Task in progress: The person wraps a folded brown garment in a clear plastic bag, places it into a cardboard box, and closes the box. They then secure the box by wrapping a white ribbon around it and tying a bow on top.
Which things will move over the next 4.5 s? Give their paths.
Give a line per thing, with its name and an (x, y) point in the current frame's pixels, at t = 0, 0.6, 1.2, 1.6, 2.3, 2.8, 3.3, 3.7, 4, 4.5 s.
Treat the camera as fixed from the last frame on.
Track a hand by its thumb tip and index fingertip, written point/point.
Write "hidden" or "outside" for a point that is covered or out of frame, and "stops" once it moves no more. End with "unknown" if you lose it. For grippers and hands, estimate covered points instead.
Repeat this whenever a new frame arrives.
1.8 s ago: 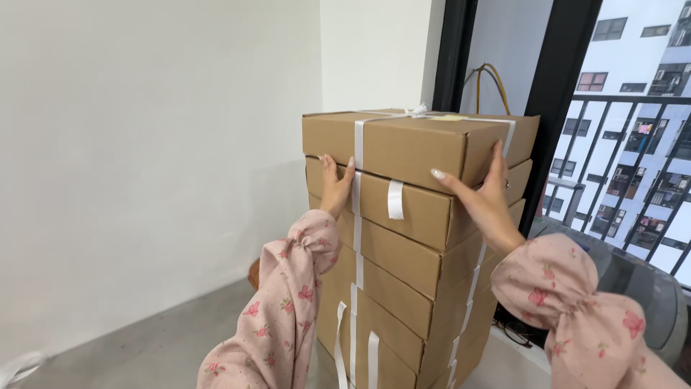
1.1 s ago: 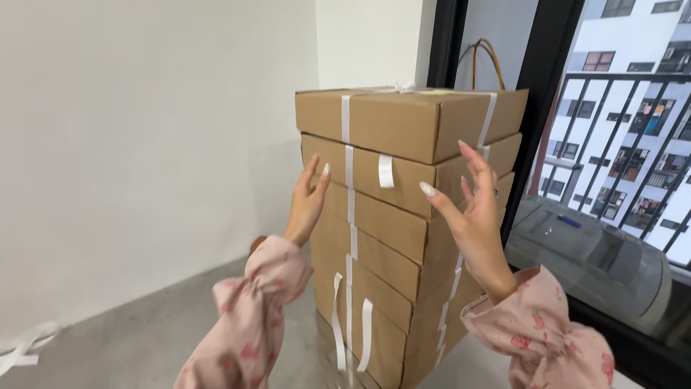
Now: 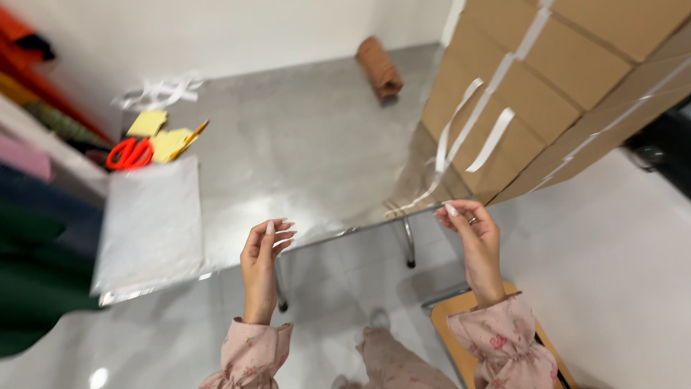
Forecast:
left hand: (269, 225)/(282, 222) (264, 217)/(252, 214) (285, 217)/(269, 205) (281, 220)/(267, 207) (280, 221)/(268, 208) (280, 221)/(266, 209) (278, 219)/(266, 206) (278, 216)/(267, 205) (261, 191)/(259, 189) (197, 147)/(203, 152)
right hand: (450, 209)/(450, 203) (407, 191)/(408, 185) (370, 190)/(371, 176) (373, 195)/(371, 181) (373, 195)/(371, 181) (373, 195)/(370, 181) (375, 193)/(372, 181) (373, 189)/(371, 181) (326, 168)/(321, 165) (250, 157)/(245, 152)

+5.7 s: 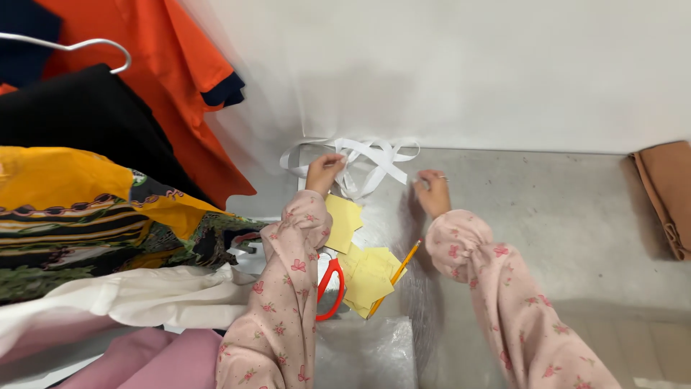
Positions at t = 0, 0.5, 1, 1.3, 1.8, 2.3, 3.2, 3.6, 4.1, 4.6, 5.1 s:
long white ribbon: (378, 159) (370, 167) (363, 162) (394, 168) (375, 183) (394, 168) (425, 175) (409, 187) (392, 165) (409, 170) (489, 163)
short white ribbon: (343, 160) (345, 171) (336, 160) (334, 156) (343, 164) (349, 157) (363, 156) (356, 150) (349, 141) (360, 144) (429, 157)
left hand: (345, 161)/(342, 155) (343, 160)/(341, 154) (329, 147)/(327, 141) (396, 152)/(397, 146) (316, 159)/(314, 154) (304, 147)/(291, 144) (298, 142)/(298, 145) (296, 146)/(294, 146) (307, 143)/(306, 146) (305, 137)/(307, 138) (323, 159)/(322, 155)
right hand: (415, 181)/(418, 173) (381, 184)/(380, 183) (438, 159)/(429, 164) (384, 193)/(390, 166) (415, 174)/(410, 174) (480, 153)/(454, 145) (500, 156)/(509, 145) (416, 187)/(414, 164) (396, 161)/(400, 158) (415, 168)/(413, 159) (578, 141)/(581, 143)

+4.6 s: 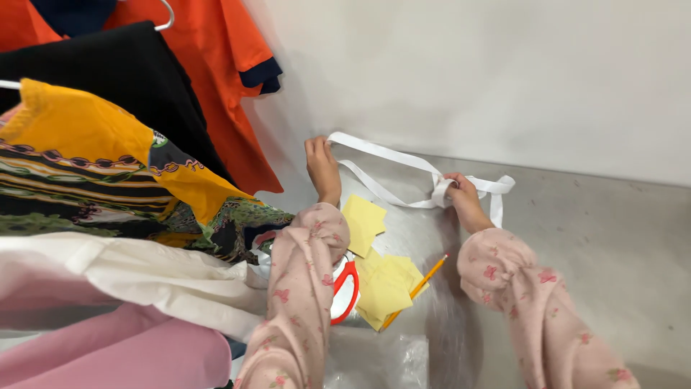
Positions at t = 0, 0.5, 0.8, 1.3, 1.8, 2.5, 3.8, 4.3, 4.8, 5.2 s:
long white ribbon: (437, 189) (530, 189) (585, 225) (599, 322) (572, 317) (529, 275) (642, 355) (642, 245) (519, 154) (514, 217)
short white ribbon: (383, 155) (443, 164) (494, 203) (484, 245) (478, 235) (485, 202) (411, 185) stops
left hand: (327, 143)/(329, 145) (342, 167)/(341, 163) (404, 208)/(410, 217) (440, 219)/(441, 231) (496, 265)/(514, 243) (457, 182)/(463, 167) outside/(678, 307) (559, 255)/(560, 212) (495, 181)/(487, 162) (474, 215)/(482, 211)
right hand: (445, 188)/(443, 178) (651, 175)/(656, 177) outside outside (648, 367)/(646, 363) (530, 301)/(557, 279) outside (670, 247)/(662, 236) (597, 173)/(599, 162) (611, 269)/(598, 245)

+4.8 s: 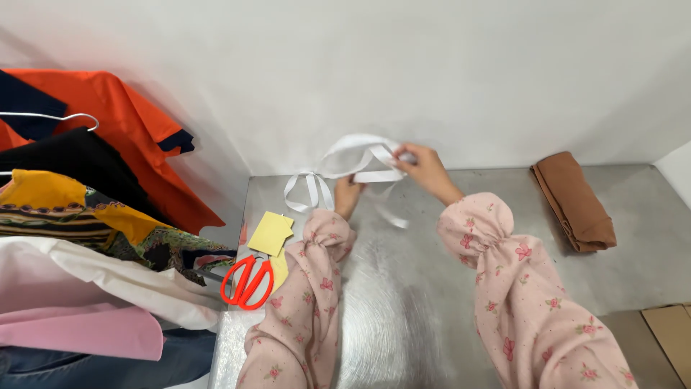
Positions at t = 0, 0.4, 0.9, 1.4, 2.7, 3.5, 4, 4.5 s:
long white ribbon: (367, 160) (371, 202) (379, 203) stops
clear plastic bag: (233, 346) (233, 346) (233, 346) (233, 346) (288, 350) (317, 348) (335, 332) (314, 328)
left hand: (364, 181)/(359, 169) (350, 208)/(356, 204) (390, 300)/(396, 288) outside outside outside outside outside/(150, 373)
right hand: (394, 164)/(393, 157) (422, 225)/(415, 211) (534, 332)/(519, 315) outside outside outside/(385, 383) outside outside/(430, 384)

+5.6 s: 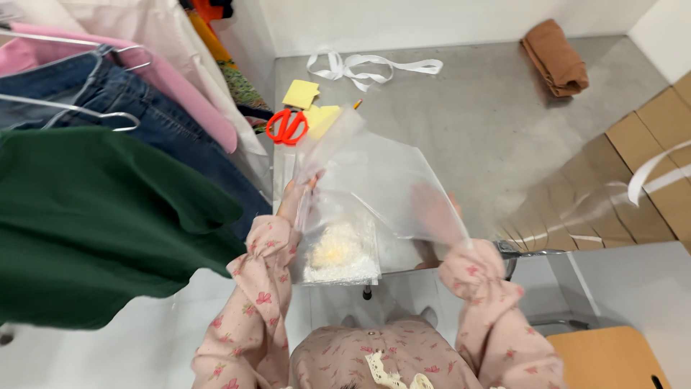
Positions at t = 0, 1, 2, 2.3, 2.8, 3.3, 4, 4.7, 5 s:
clear plastic bag: (373, 189) (411, 209) (445, 204) (446, 203) (457, 206) (445, 200) (445, 200) (446, 198) (438, 201)
left hand: (317, 177)/(318, 171) (341, 180)/(337, 184) (485, 215)/(474, 213) (542, 228)/(516, 222) (532, 217)/(528, 223) (520, 225)/(518, 230) (526, 233)/(517, 232) (525, 233)/(515, 232) (520, 237)/(510, 235)
right hand: (435, 189)/(423, 180) (491, 217)/(491, 215) (553, 201)/(532, 202) (573, 208)/(547, 199) (568, 227)/(557, 216) (536, 241)/(539, 222) (546, 235)/(540, 226) (544, 242)/(543, 230) (533, 240)/(539, 221)

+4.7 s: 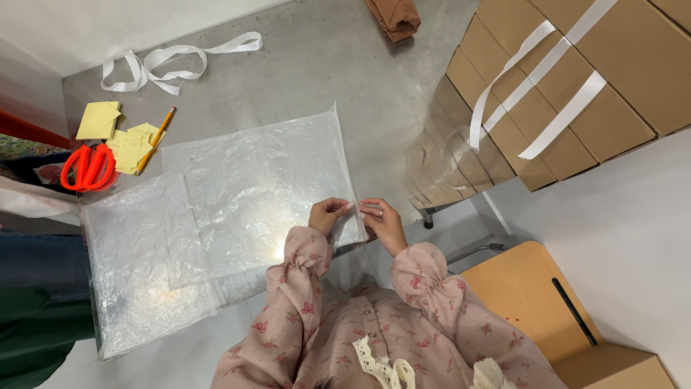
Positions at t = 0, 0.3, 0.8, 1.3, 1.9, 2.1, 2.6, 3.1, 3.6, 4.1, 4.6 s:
clear plastic bag: (259, 198) (258, 200) (259, 195) (250, 174) (265, 164) (272, 151) (291, 159) (295, 144) (294, 137) (285, 143) (292, 165)
folded brown garment: (392, 13) (392, 13) (392, 13) (392, 13) (392, 13) (392, 13) (392, 13) (392, 13) outside (397, 35) (410, 85)
left hand: (356, 205)/(351, 204) (357, 209)/(351, 208) (354, 202)/(352, 204) (333, 151)/(333, 158) (334, 126)/(332, 128) (345, 107)/(347, 119) (362, 108)/(356, 118) (345, 77)/(342, 85) (348, 79)/(345, 86) (365, 96)/(360, 105) (374, 120)/(368, 127)
right hand: (361, 215)/(361, 201) (356, 214)/(362, 191) (352, 176)/(352, 170) (356, 157)/(352, 145) (375, 130)/(376, 123) (392, 96)/(390, 100) (396, 44)/(393, 52) outside/(394, 25) (414, 1)/(404, 18) (414, 55)/(410, 59) (425, 112)/(423, 117)

